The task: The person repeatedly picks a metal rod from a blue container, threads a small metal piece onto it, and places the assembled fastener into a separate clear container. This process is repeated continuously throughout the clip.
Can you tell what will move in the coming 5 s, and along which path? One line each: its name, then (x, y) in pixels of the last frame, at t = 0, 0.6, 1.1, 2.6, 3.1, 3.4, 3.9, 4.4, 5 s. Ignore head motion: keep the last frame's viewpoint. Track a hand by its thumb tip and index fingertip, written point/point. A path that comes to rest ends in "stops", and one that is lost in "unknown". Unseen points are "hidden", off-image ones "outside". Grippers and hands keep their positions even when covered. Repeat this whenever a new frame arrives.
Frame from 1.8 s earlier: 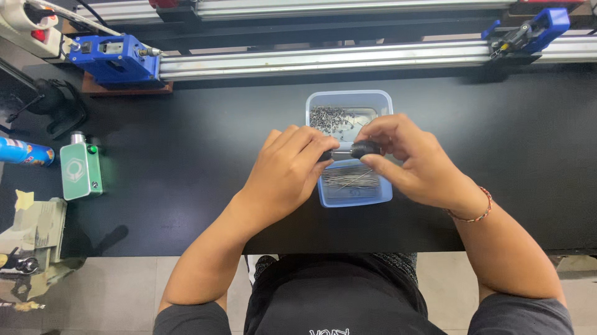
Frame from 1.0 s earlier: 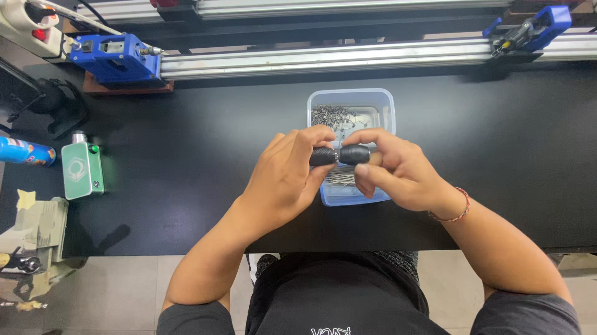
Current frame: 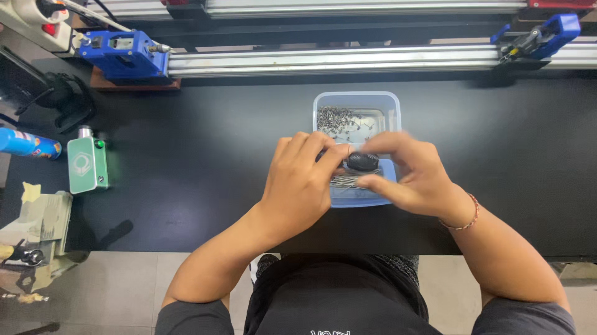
black coiling tool with metal pin: (338, 163) (339, 162) (338, 161) (325, 148) (334, 183) (336, 181) (333, 155) (334, 158) (338, 158)
black winding cap with metal end: (362, 162) (362, 162) (363, 160) hidden hidden hidden (377, 153) (359, 156) (362, 157)
thin metal rod: hidden hidden hidden hidden hidden hidden hidden (345, 154) (348, 170)
left hand: (339, 162)/(350, 151) (343, 164)/(353, 147) (340, 162)/(354, 149) (332, 159)/(339, 127) (352, 204)/(355, 182) (353, 198)/(360, 180) (337, 157)/(343, 140) (339, 163)/(347, 143) (341, 161)/(355, 144)
right hand: (367, 169)/(368, 139) (366, 174)/(365, 148) (363, 173)/(363, 146) (374, 179)/(377, 182) (365, 176)/(362, 183) (369, 172)/(364, 180) (381, 166)/(366, 145) (370, 163)/(359, 151) (375, 134)/(371, 195)

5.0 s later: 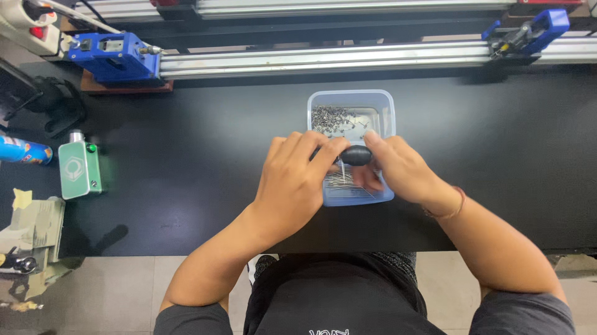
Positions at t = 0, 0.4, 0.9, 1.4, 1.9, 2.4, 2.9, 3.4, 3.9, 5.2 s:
black coiling tool with metal pin: (332, 156) (336, 160) (334, 159) (335, 160) (338, 159) (302, 127) (315, 141) (329, 184) (332, 176) (331, 157)
thin metal rod: hidden hidden hidden hidden hidden hidden hidden hidden (352, 161) (341, 155)
left hand: (335, 159)/(349, 143) (336, 156)/(348, 126) (334, 156)/(345, 120) (338, 158)/(347, 121) (327, 148)/(349, 119) (306, 137)/(311, 98) (326, 157)/(330, 116) (345, 200)/(350, 181) (346, 190)/(357, 173) (336, 163)/(340, 143)
right hand: (369, 131)/(366, 192) (366, 140)/(366, 186) (369, 141)/(377, 189) (362, 148)/(370, 182) (360, 170)/(361, 147) (345, 178)/(353, 176) (370, 180)/(371, 183) (360, 173)/(356, 179) (369, 158)/(358, 165) (363, 161)/(348, 146)

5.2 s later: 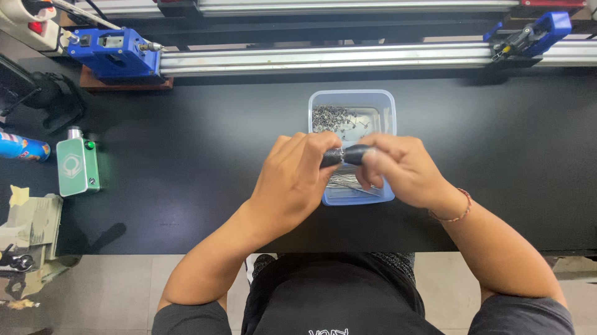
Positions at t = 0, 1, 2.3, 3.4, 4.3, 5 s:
black coiling tool with metal pin: (331, 157) (334, 158) (321, 152) (330, 183) (328, 155) (328, 156)
left hand: (336, 164)/(340, 143) (337, 160)/(345, 146) (335, 161)/(336, 105) (345, 199)/(350, 180) (330, 161)/(339, 143) (334, 164)/(342, 143)
right hand: (364, 161)/(348, 146) (361, 168)/(361, 146) (359, 165)/(361, 143) (366, 172)/(356, 177) (374, 165)/(364, 143) (370, 159)/(350, 160)

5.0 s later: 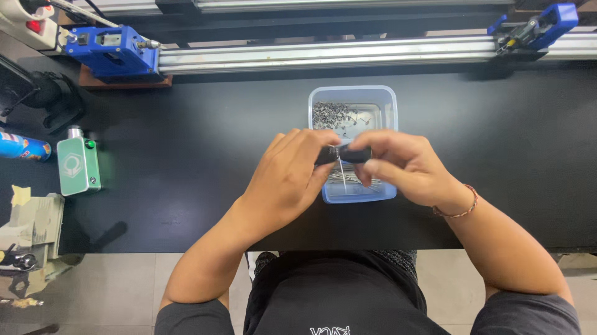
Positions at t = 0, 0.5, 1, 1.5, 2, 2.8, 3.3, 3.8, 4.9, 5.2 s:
black coiling tool with metal pin: (326, 154) (331, 153) (333, 155) (325, 154) (328, 155) (301, 125) (318, 145) (330, 180) (328, 151) (330, 153)
left hand: (333, 163)/(341, 142) (332, 157)/(344, 142) (333, 158)/(345, 142) (335, 158)/(349, 143) (336, 158)/(355, 142) (310, 137)/(310, 92) (329, 158)/(338, 121) (348, 198)/(353, 178) (331, 154)/(339, 137) (332, 159)/(342, 140)
right hand: (370, 158)/(349, 159) (367, 152)/(360, 130) (368, 146)/(357, 133) (372, 140)/(353, 143) (372, 135)/(374, 177) (347, 177)/(353, 174) (366, 178)/(368, 181) (364, 169)/(361, 174) (369, 152)/(364, 138) (364, 159)/(352, 144)

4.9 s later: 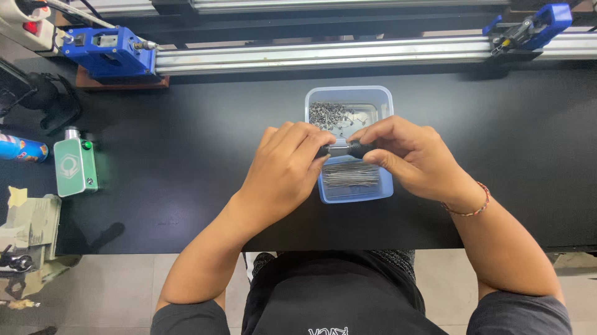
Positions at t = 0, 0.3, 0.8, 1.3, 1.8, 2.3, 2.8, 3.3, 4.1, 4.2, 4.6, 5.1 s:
black coiling tool with metal pin: (324, 151) (326, 153) (334, 157) (332, 155) (330, 155) (330, 154) (332, 157) (298, 118) (327, 177) (328, 175) (332, 168) (325, 151)
black winding cap with metal end: (362, 149) (349, 151) (357, 155) (358, 154) (356, 155) (356, 153) (360, 155) hidden hidden hidden hidden (364, 146)
left hand: (327, 154)/(335, 137) (328, 159)/(337, 140) (334, 159)/(343, 140) (336, 155)/(340, 119) (335, 157)/(341, 119) (337, 158)/(341, 126) (334, 155)/(350, 124) (304, 129)/(307, 95) (344, 199)/(350, 176) (343, 195)/(349, 173) (344, 181)/(354, 166) (327, 154)/(335, 136)
right hand: (365, 151)/(360, 138) (360, 158)/(348, 143) (365, 138)/(357, 183) (360, 145)/(362, 165) (355, 161)/(356, 144) (357, 162)/(357, 142) (358, 170)/(359, 148) (354, 159)/(353, 157) (361, 169)/(353, 173) (362, 167)/(352, 172) (365, 150)/(355, 154) (369, 148)/(364, 134)

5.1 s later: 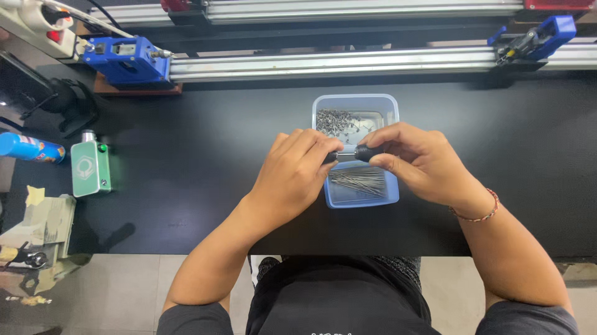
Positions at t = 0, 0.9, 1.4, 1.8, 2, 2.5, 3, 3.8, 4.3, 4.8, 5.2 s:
black coiling tool with metal pin: (330, 157) (337, 161) (333, 157) (330, 157) (336, 162) (334, 159) (339, 164) (328, 167) (336, 172) (327, 168) (319, 154)
black winding cap with metal end: (368, 153) (361, 159) (361, 157) (360, 158) (363, 163) (363, 158) (367, 163) (379, 168) (384, 171) (397, 167) (394, 143)
thin metal rod: (353, 158) (347, 159) (344, 157) (346, 161) (347, 162) (344, 158) (350, 163) (348, 164) (354, 172) (365, 169) hidden
left hand: (333, 160)/(340, 142) (342, 165)/(347, 143) (337, 157)/(344, 125) (336, 162)/(349, 147) (339, 160)/(346, 124) (340, 161)/(347, 130) (343, 166)/(355, 148) (347, 181)/(344, 129) (348, 181)/(351, 143) (342, 178)/(343, 140) (338, 164)/(332, 128)
right hand: (374, 155)/(368, 141) (369, 145)/(373, 186) (364, 170)/(364, 146) (366, 169)/(364, 143) (364, 155)/(363, 164) (364, 169)/(365, 148) (361, 175)/(364, 151) (360, 177)/(353, 162) (356, 178)/(363, 175) (367, 171)/(373, 165) (365, 136)/(370, 130)

